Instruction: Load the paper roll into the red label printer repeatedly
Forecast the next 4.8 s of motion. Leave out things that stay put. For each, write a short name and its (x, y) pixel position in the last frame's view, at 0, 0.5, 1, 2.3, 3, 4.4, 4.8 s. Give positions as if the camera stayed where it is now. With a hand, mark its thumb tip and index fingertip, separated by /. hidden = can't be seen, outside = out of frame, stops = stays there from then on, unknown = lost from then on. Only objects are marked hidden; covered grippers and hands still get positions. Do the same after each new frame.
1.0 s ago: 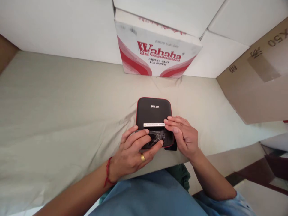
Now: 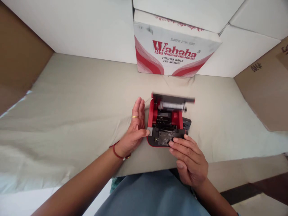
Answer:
thin black paper roll: (164, 116) (166, 115) (167, 115) (202, 121) stops
thick black paper roll: (187, 123) hidden hidden (234, 150) (168, 110) (163, 120) (163, 120)
left hand: (152, 131)/(139, 98) (147, 120)/(144, 104) (147, 117)/(147, 106) (142, 127)/(139, 128) (145, 125)/(143, 128) (166, 150)/(175, 147) (166, 152)/(174, 149)
right hand: (177, 160)/(166, 152) (173, 113)/(167, 112) (171, 117)/(166, 113) (232, 151)/(217, 138) (171, 110)/(166, 104) (206, 95)/(196, 81) (195, 109)/(179, 107)

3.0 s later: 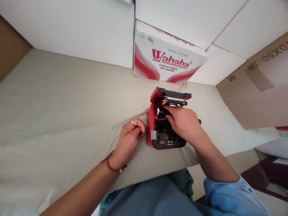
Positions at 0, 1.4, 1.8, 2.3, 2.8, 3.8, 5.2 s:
thick black paper roll: (166, 113) (183, 121) stops
left hand: (145, 130)/(142, 133) (169, 153)/(177, 149) (170, 154)/(176, 151) (162, 146)/(174, 142) (150, 134)/(142, 99) (152, 134)/(148, 102) (152, 134)/(153, 105)
right hand: (169, 114)/(163, 108) (201, 100)/(191, 87) (195, 112)/(179, 110) (181, 130)/(171, 127) (179, 156)/(169, 151) (175, 118)/(169, 119) (194, 116)/(191, 113)

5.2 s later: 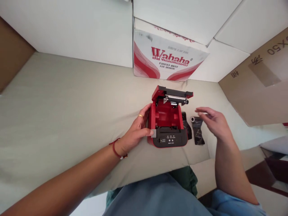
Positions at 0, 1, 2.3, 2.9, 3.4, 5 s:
thin black paper roll: (197, 120) hidden (170, 117) hidden hidden (207, 121)
left hand: (153, 132)/(154, 103) (147, 118)/(147, 107) (166, 150)/(177, 146) (159, 141)/(172, 130) (154, 132)/(144, 96) (154, 131)/(152, 103)

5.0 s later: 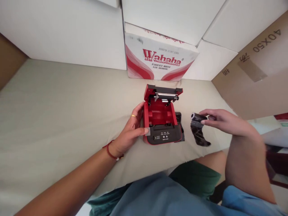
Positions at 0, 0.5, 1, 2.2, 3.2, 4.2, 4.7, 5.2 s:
thin black paper roll: (200, 118) (190, 121) stops
thick black paper roll: (178, 116) (178, 116) (194, 125) (159, 118) (159, 118) (159, 118) (157, 116) (204, 113)
left hand: (149, 129)/(146, 103) (143, 123)/(144, 103) (141, 119)/(139, 106) (160, 146)/(173, 138) (139, 120)/(134, 99) (148, 130)/(139, 98) (148, 130)/(142, 100) (148, 128)/(146, 102)
right hand: (198, 121)/(196, 119) (176, 117)/(170, 112) (202, 130)/(194, 123) (186, 85)/(177, 84) (181, 121)/(171, 123) (182, 130)/(172, 128) (162, 116)/(159, 116) (203, 119)/(199, 111)

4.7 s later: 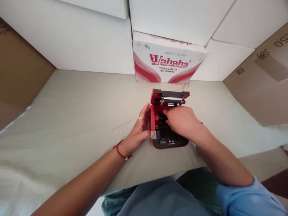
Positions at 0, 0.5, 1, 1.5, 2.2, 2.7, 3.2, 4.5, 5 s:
thin black paper roll: (198, 126) (198, 126) (198, 126) (215, 143) (166, 113) (165, 117) stops
thick black paper roll: (164, 119) (214, 119) (185, 120) stops
left hand: (155, 134)/(149, 103) (154, 132)/(153, 105) (154, 133)/(154, 105) (154, 133)/(154, 106) (154, 134)/(154, 105) (155, 134)/(154, 105) (156, 138)/(167, 129) (159, 143)/(172, 130) (156, 136)/(150, 97)
right hand: (169, 119)/(166, 119) (212, 125)/(208, 116) (196, 116)/(192, 115) (214, 147)/(207, 139) (169, 116)/(165, 110) (175, 144)/(166, 138) (180, 155)/(172, 148) (184, 126)/(174, 125) (184, 152)/(173, 147)

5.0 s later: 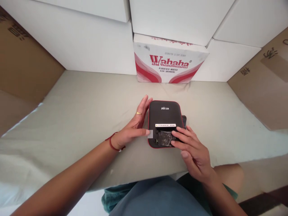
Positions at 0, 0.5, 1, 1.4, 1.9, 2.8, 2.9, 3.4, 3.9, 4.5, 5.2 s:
thin black paper roll: (162, 116) (162, 116) (164, 117) (171, 120) (199, 123) (195, 124) stops
thick black paper roll: (184, 120) (184, 120) (184, 120) (184, 120) (184, 120) (200, 145) (175, 128) (165, 114) (163, 115) (163, 119) (163, 119)
left hand: (152, 134)/(149, 96) (154, 133)/(150, 99) (152, 134)/(150, 99) (152, 133)/(149, 99) (145, 113)/(149, 102) (147, 113)/(149, 105) (143, 115)/(144, 104) (160, 149)/(170, 142) (161, 146)/(172, 141) (160, 147)/(171, 141) (159, 145)/(167, 146)
right hand: (180, 151)/(169, 145) (179, 159)/(170, 142) (170, 117)/(165, 118) (174, 125)/(170, 120) (196, 121)/(195, 117) (207, 155)/(204, 144) (177, 135)/(177, 128) (168, 116)/(168, 113) (169, 114)/(167, 114) (177, 151)/(167, 137) (197, 93)/(176, 96)

